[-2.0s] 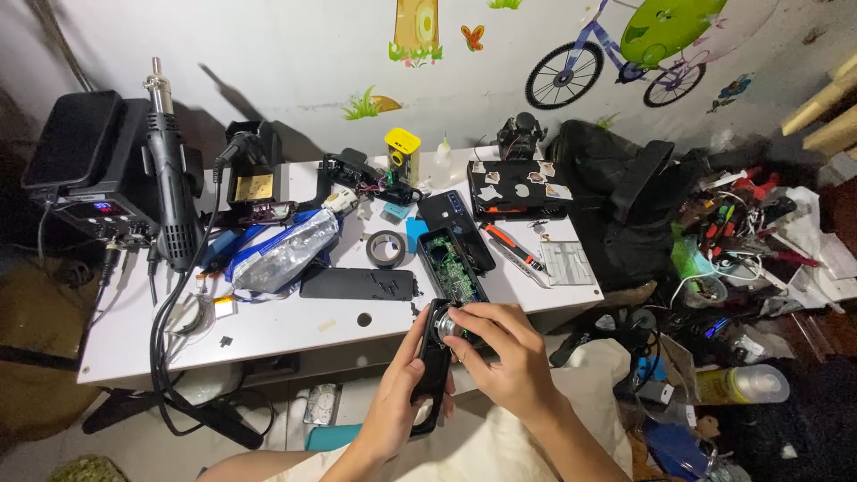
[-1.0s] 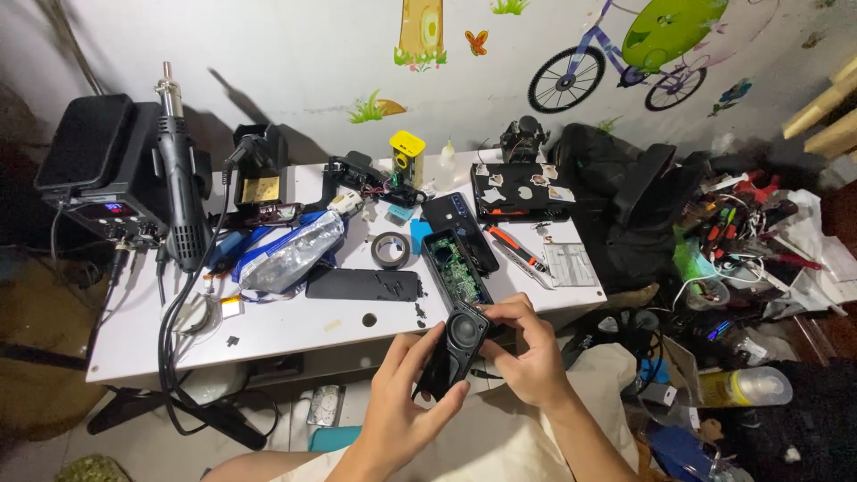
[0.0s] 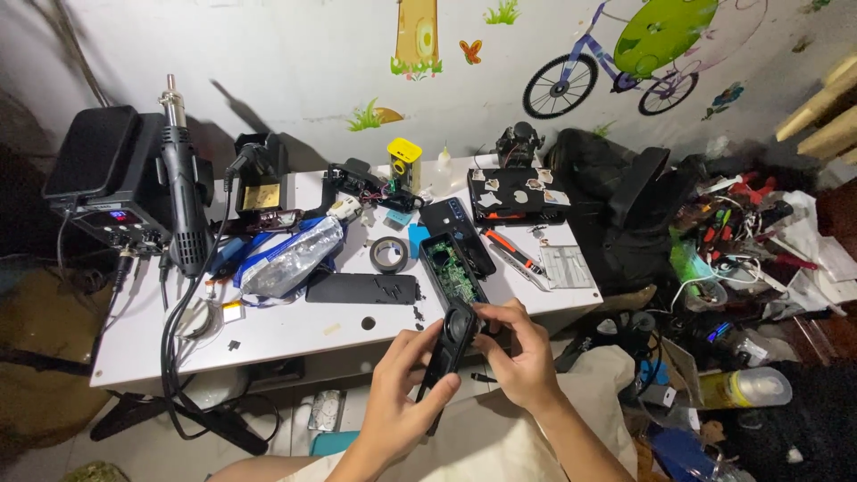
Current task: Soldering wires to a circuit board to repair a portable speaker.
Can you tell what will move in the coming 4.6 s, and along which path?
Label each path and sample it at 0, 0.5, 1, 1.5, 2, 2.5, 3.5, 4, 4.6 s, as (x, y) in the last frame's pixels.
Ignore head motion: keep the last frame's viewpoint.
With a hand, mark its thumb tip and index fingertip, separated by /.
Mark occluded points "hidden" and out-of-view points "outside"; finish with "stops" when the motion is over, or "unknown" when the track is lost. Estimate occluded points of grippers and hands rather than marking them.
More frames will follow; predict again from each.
black speaker front frame: (445, 364) (424, 363) (436, 367) (441, 365) (441, 365) (444, 367) (402, 380) (323, 307) (343, 287)
round speaker driver: (462, 325) (498, 298) (484, 321) (479, 331) (478, 336) (495, 328) (522, 314) (531, 313) (531, 315)
left hand: (456, 373)/(445, 324) (438, 377)/(437, 327) (464, 373)/(450, 324) (457, 372)/(445, 327) (453, 371)/(444, 331) (453, 383)/(446, 335) (412, 402)/(419, 342) (337, 323)/(322, 285) (363, 297)/(356, 271)
right hand: (475, 335)/(478, 311) (498, 313)/(505, 287) (479, 340)/(494, 317) (478, 347)/(479, 311) (477, 356)/(480, 313) (509, 323)/(490, 317) (541, 300)/(505, 297) stops

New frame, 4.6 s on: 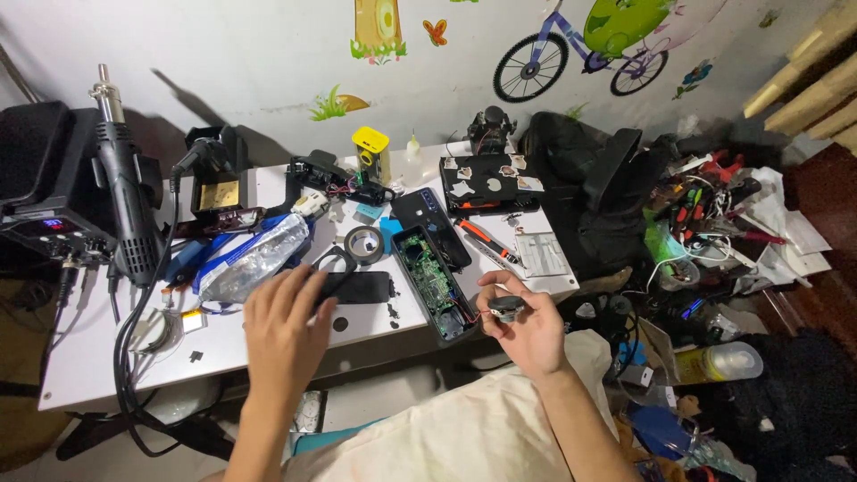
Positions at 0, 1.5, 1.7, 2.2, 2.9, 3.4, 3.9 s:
round speaker driver: (506, 307) (501, 305) (501, 310) (504, 320) stops
left hand: (332, 298)/(322, 271) (441, 291)/(447, 289) (448, 296)/(452, 294) (447, 299)/(450, 302) (443, 300)/(444, 303) (432, 298)/(445, 299) (431, 299)/(447, 299)
right hand: (520, 292)/(484, 286) (512, 291)/(484, 296) (501, 307)/(486, 300) (476, 305)/(476, 307) (473, 305)/(470, 304) (477, 309)/(473, 298) (473, 298)/(472, 299)

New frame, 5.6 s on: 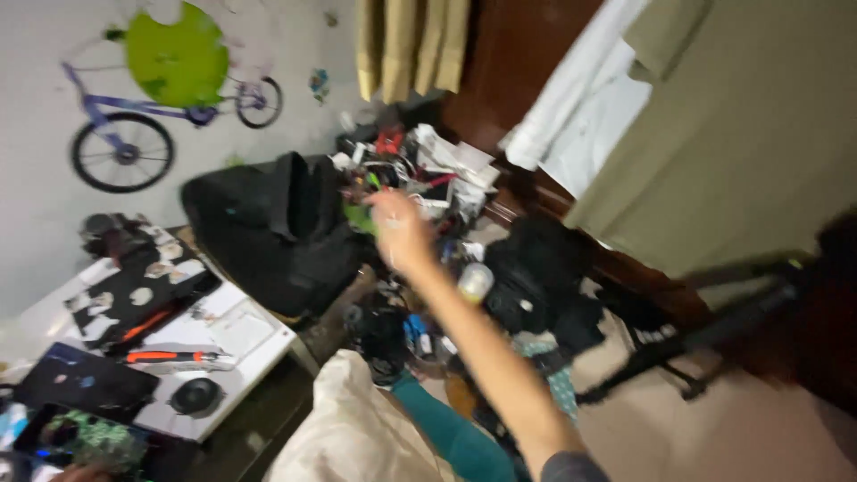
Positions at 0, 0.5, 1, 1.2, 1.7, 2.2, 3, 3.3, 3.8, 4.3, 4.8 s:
red-handled wire stripper: hidden hidden (467, 141) (469, 187) (394, 430) (340, 441) outside (255, 479) outside stops
right hand: (381, 214)/(368, 202) (436, 189)/(434, 185) (474, 167)/(472, 155) (484, 203)/(487, 198) (415, 425)/(381, 408) (355, 473)/(314, 457) outside outside outside outside outside

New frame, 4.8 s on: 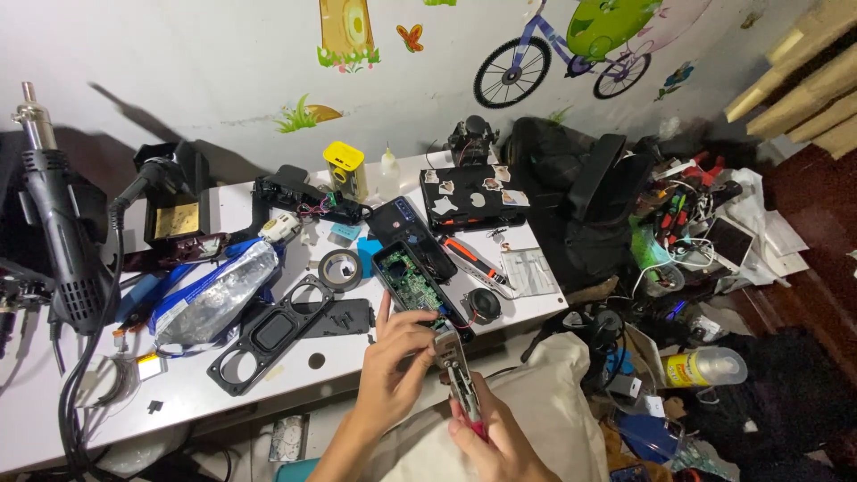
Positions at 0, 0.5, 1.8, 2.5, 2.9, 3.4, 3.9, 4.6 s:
red-handled wire stripper: (463, 388) (463, 385) (466, 382) (494, 392) (467, 389) (456, 387) stops
right hand: (455, 419)/(444, 389) (456, 408)/(453, 408) (452, 400)/(456, 445) (475, 406)/(460, 390) (462, 408)/(456, 413) (454, 406)/(427, 421) (459, 405)/(446, 434) (453, 402)/(452, 440)

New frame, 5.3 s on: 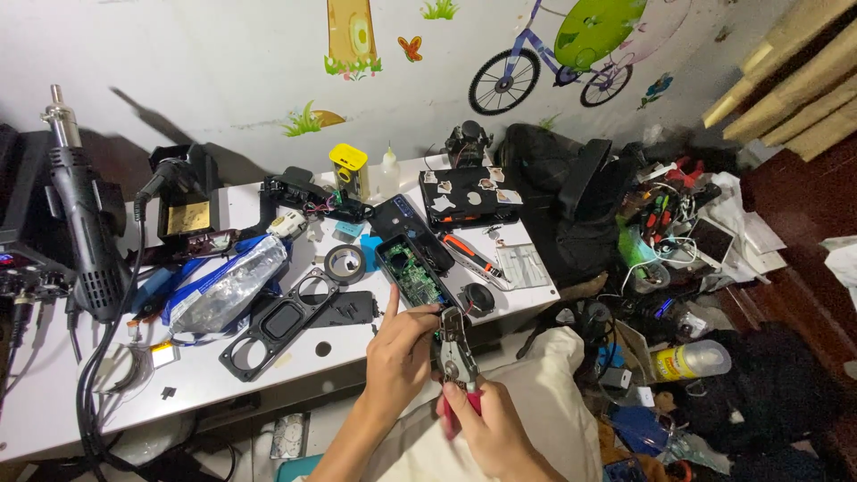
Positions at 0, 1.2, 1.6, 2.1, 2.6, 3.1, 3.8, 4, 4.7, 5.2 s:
red-handled wire stripper: (457, 367) (528, 257) (530, 249) (568, 264) (566, 283) (582, 281) (533, 262) (518, 262) (503, 264) (503, 264)
speaker housing with green circuit board: (419, 288) (419, 288) (419, 288) (419, 288) (426, 299) (426, 304) (424, 302) (428, 302) (417, 289) (417, 289)
left hand: (419, 327)/(440, 327) (433, 322)/(440, 319) (439, 323)/(442, 320) (404, 285)/(410, 279) (410, 251)/(403, 243) (414, 270)/(417, 262) (410, 256)/(412, 256) (426, 255)/(417, 256) (382, 354)/(381, 324) outside
right hand: (447, 383)/(443, 419) (531, 277)/(559, 231) (538, 271)/(553, 237) (550, 278)/(525, 283) (554, 303)/(522, 283) (571, 295)/(555, 271) (529, 283)/(546, 239) (515, 280)/(531, 237) (475, 280)/(489, 232) (183, 227)/(145, 178)

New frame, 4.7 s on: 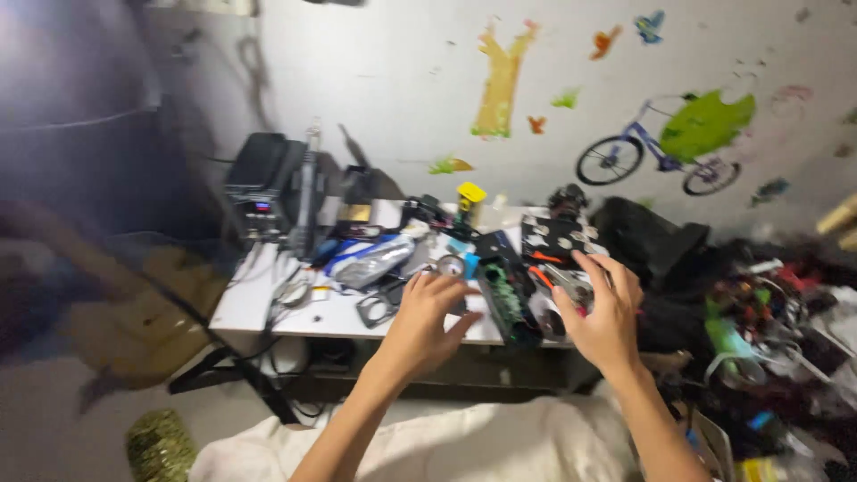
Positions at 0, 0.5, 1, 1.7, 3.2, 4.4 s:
soldering iron: (355, 181) (355, 181) (330, 201) (404, 274) (647, 372) (628, 328)
left hand: (474, 320)/(478, 297) (116, 438)/(178, 390) (119, 369)/(157, 348) (322, 414)/(334, 384) (321, 260)/(321, 262) (304, 283)/(310, 285)
right hand: (556, 292)/(575, 255) (360, 209)/(350, 174) (328, 193)/(325, 194) (398, 317)/(410, 312) (634, 425)/(619, 411) (631, 363)/(622, 351)

